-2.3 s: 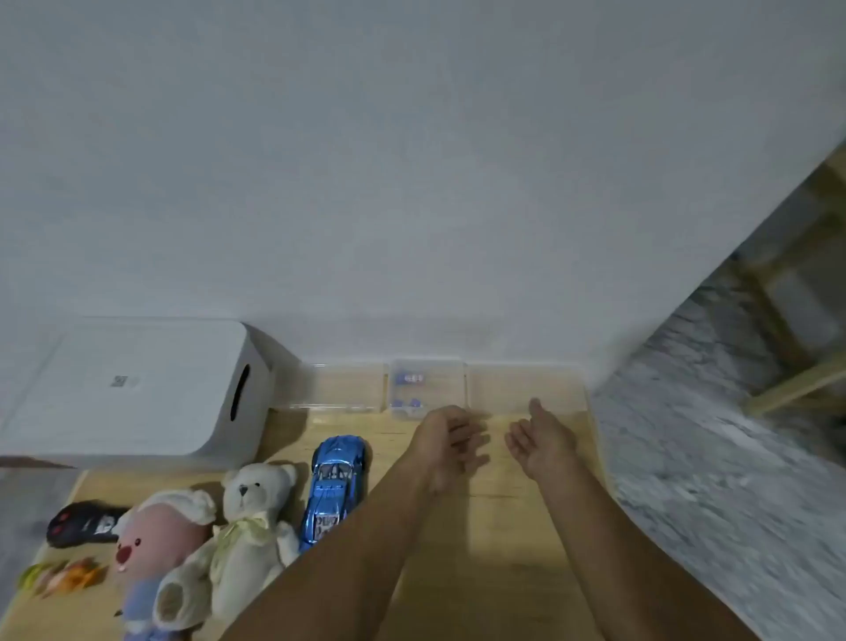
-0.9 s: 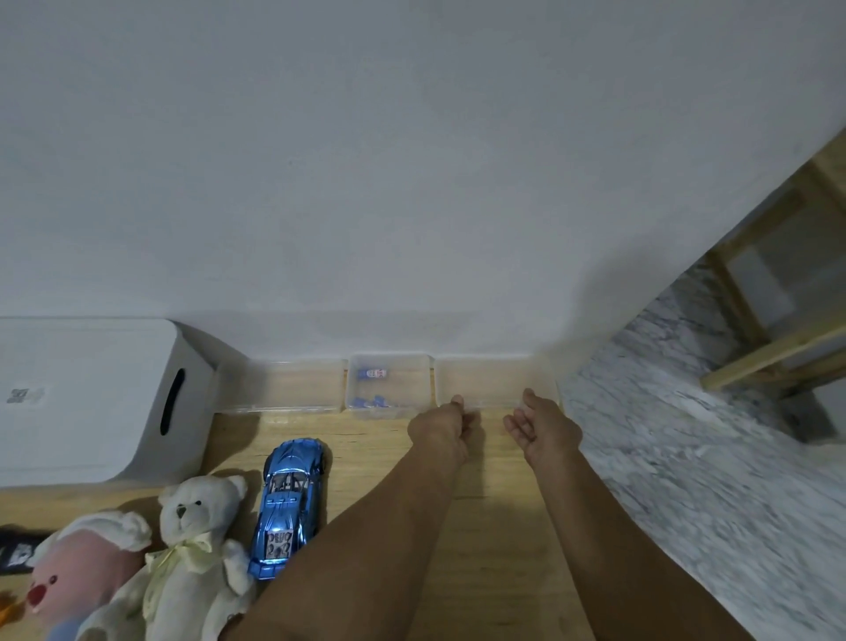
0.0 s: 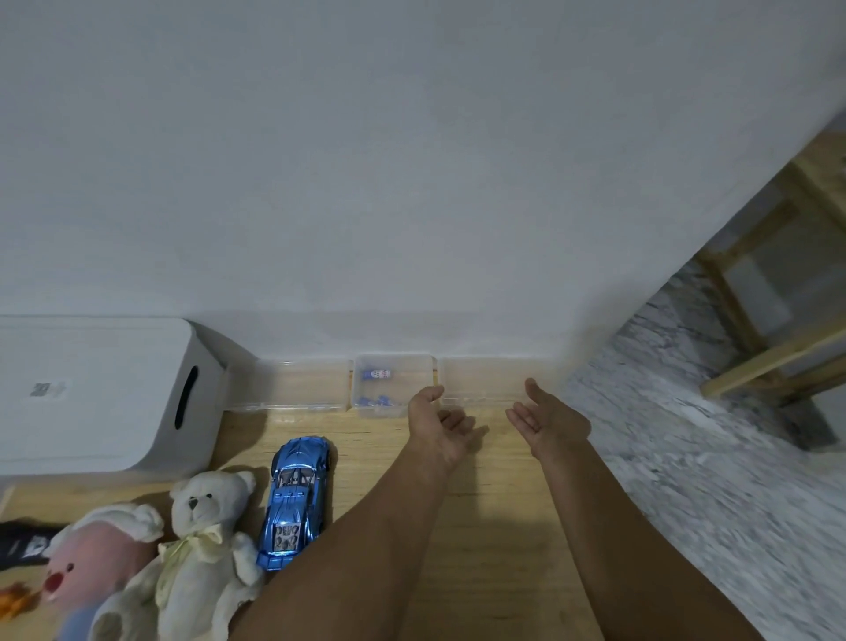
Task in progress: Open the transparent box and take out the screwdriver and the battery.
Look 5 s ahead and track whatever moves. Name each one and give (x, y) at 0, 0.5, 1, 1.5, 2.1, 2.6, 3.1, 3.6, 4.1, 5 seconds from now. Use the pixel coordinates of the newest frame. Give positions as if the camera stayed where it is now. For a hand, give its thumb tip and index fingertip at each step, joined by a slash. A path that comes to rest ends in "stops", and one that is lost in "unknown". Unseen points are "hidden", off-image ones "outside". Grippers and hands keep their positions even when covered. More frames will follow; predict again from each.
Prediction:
left hand: (448, 392)/(455, 403) (361, 393)/(367, 407) (347, 394)/(369, 406) (323, 384)/(366, 410) (257, 405)/(265, 414) (259, 407)/(266, 404) (261, 402)/(264, 398) (247, 394)/(259, 405) (284, 449)/(253, 402) (282, 458)/(257, 403)
right hand: (531, 390)/(528, 395) (412, 402)/(421, 413) (393, 397)/(387, 423) (397, 380)/(392, 407) (332, 426)/(340, 429) (314, 406)/(311, 421) (313, 406)/(314, 414) (309, 394)/(309, 392) (305, 365)/(308, 401) (304, 411)/(298, 409)

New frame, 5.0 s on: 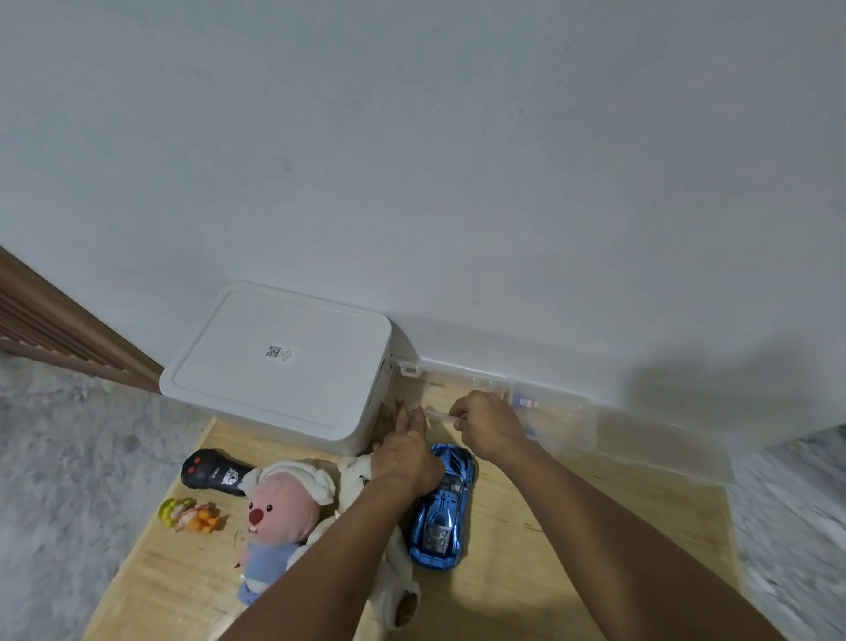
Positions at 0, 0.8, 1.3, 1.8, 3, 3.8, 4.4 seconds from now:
small black screwdriver: (440, 415) (489, 463) (522, 496) stops
bunch of blue batteries: (525, 412) (525, 412) (525, 412) (525, 412) hidden (531, 426) (546, 481)
left hand: (436, 461)/(417, 403) (433, 452)/(424, 433) (509, 468)/(517, 451) (508, 483)/(521, 429) (495, 484)/(516, 424) (497, 485)/(513, 424) (489, 489)/(511, 431)
right hand: (459, 421)/(452, 417) (514, 476)/(504, 478) (551, 485)/(549, 482) (570, 445)/(565, 427) (516, 426)/(518, 441) (543, 425)/(528, 414) (552, 485)/(551, 478)

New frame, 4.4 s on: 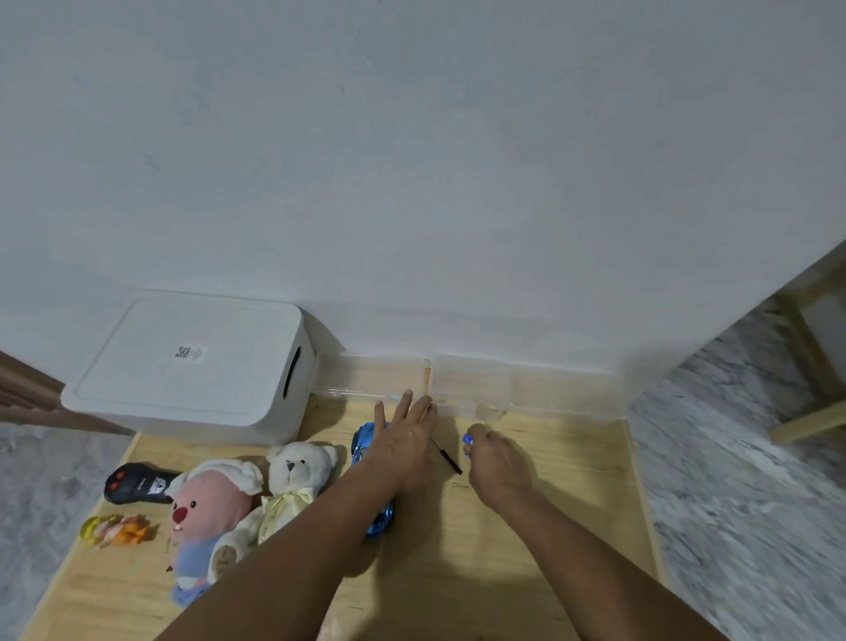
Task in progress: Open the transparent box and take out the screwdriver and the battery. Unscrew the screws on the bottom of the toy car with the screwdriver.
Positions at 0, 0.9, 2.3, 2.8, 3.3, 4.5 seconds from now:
blue toy car: (369, 476) (382, 467) (399, 476) (394, 497) (389, 505) (416, 492)
small black screwdriver: (447, 457) (447, 457) hidden (448, 460) (439, 462) (427, 418)
bunch of blue batteries: (468, 440) (479, 474) stops
black battery cover: hidden hidden (404, 454) (392, 478) (387, 483) (416, 464)
left hand: (412, 454)/(429, 398) (387, 476)/(366, 439) (395, 440)/(407, 444) (381, 471)/(395, 474) (371, 476)/(389, 477) (404, 452)/(376, 401)
right hand: (473, 442)/(473, 437) (473, 485)/(504, 441) (424, 459)/(420, 450) (477, 468)/(462, 471) (469, 473)/(455, 459) (423, 429)/(424, 401)

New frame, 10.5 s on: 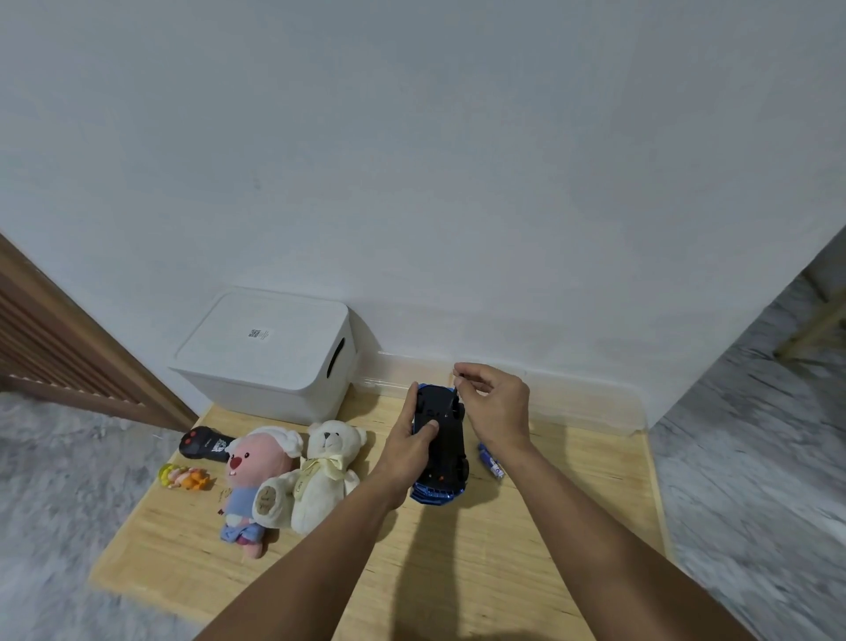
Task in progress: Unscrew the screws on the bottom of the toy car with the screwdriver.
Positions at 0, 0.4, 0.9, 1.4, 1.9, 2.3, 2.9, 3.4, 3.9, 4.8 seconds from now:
blue toy car: (439, 444) (439, 446) (439, 446) (439, 445) (440, 446) (438, 451) (418, 460) (410, 465) (414, 462) (432, 463)
small black screwdriver: (456, 385) (456, 388) (456, 387) (464, 386) hidden hidden hidden (463, 491) (467, 489) (481, 504)
black battery cover: (443, 437) (443, 439) (443, 439) (443, 438) (444, 440) (442, 443) (421, 452) (411, 455) (416, 454) (435, 453)
left hand: (434, 423)/(417, 381) (435, 426)/(418, 384) (434, 426)/(417, 384) (435, 423)/(416, 382) (437, 423)/(421, 380) (433, 430)/(419, 387) (413, 438)/(396, 400) (403, 442)/(381, 408) (407, 440)/(380, 406) (417, 444)/(436, 437)
right hand: (458, 378)/(455, 366) (462, 378)/(454, 367) (462, 381)/(453, 368) (473, 374)/(463, 360) (451, 410)/(446, 407) (448, 412)/(445, 410) (473, 452)/(466, 450) (476, 492)/(459, 484) (474, 485)/(461, 478) (434, 442)/(430, 427)

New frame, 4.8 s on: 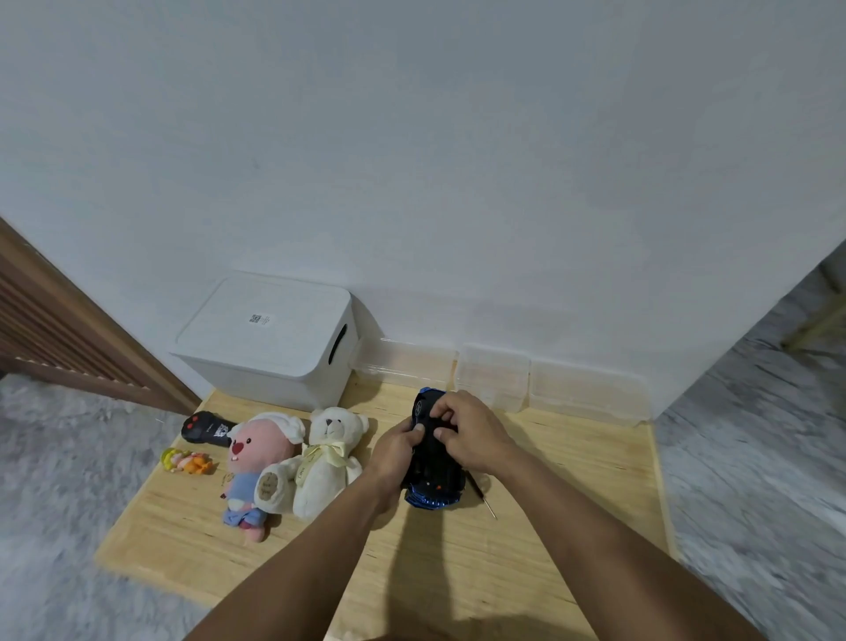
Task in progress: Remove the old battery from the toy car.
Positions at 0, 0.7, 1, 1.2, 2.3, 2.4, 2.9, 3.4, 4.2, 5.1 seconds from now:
blue toy car: (434, 451) (433, 447) (436, 447) (433, 446) (454, 445) (454, 444) (449, 435) (451, 435) (447, 434) (457, 434)
black battery cover: (436, 443) (529, 502) (521, 500) stops
single blue battery: hidden (434, 430) (438, 428) (435, 429) (453, 430) (454, 430) (452, 421) (454, 422) (479, 403) hidden
left hand: (419, 431)/(437, 425) (424, 436)/(430, 428) (433, 440)/(436, 428) (430, 441)/(435, 428) (456, 448)/(449, 415) (455, 447)/(444, 415) (451, 441)/(443, 405) (455, 443)/(447, 406) (442, 452)/(434, 393) (447, 456)/(438, 382)
right hand: (436, 430)/(431, 415) (519, 490)/(517, 481) (519, 465)/(514, 462) (505, 459)/(501, 460) (460, 431)/(452, 429) (463, 426)/(460, 430) (472, 425)/(466, 426) (474, 421)/(473, 428) (489, 394)/(480, 389) (452, 428)/(458, 419)

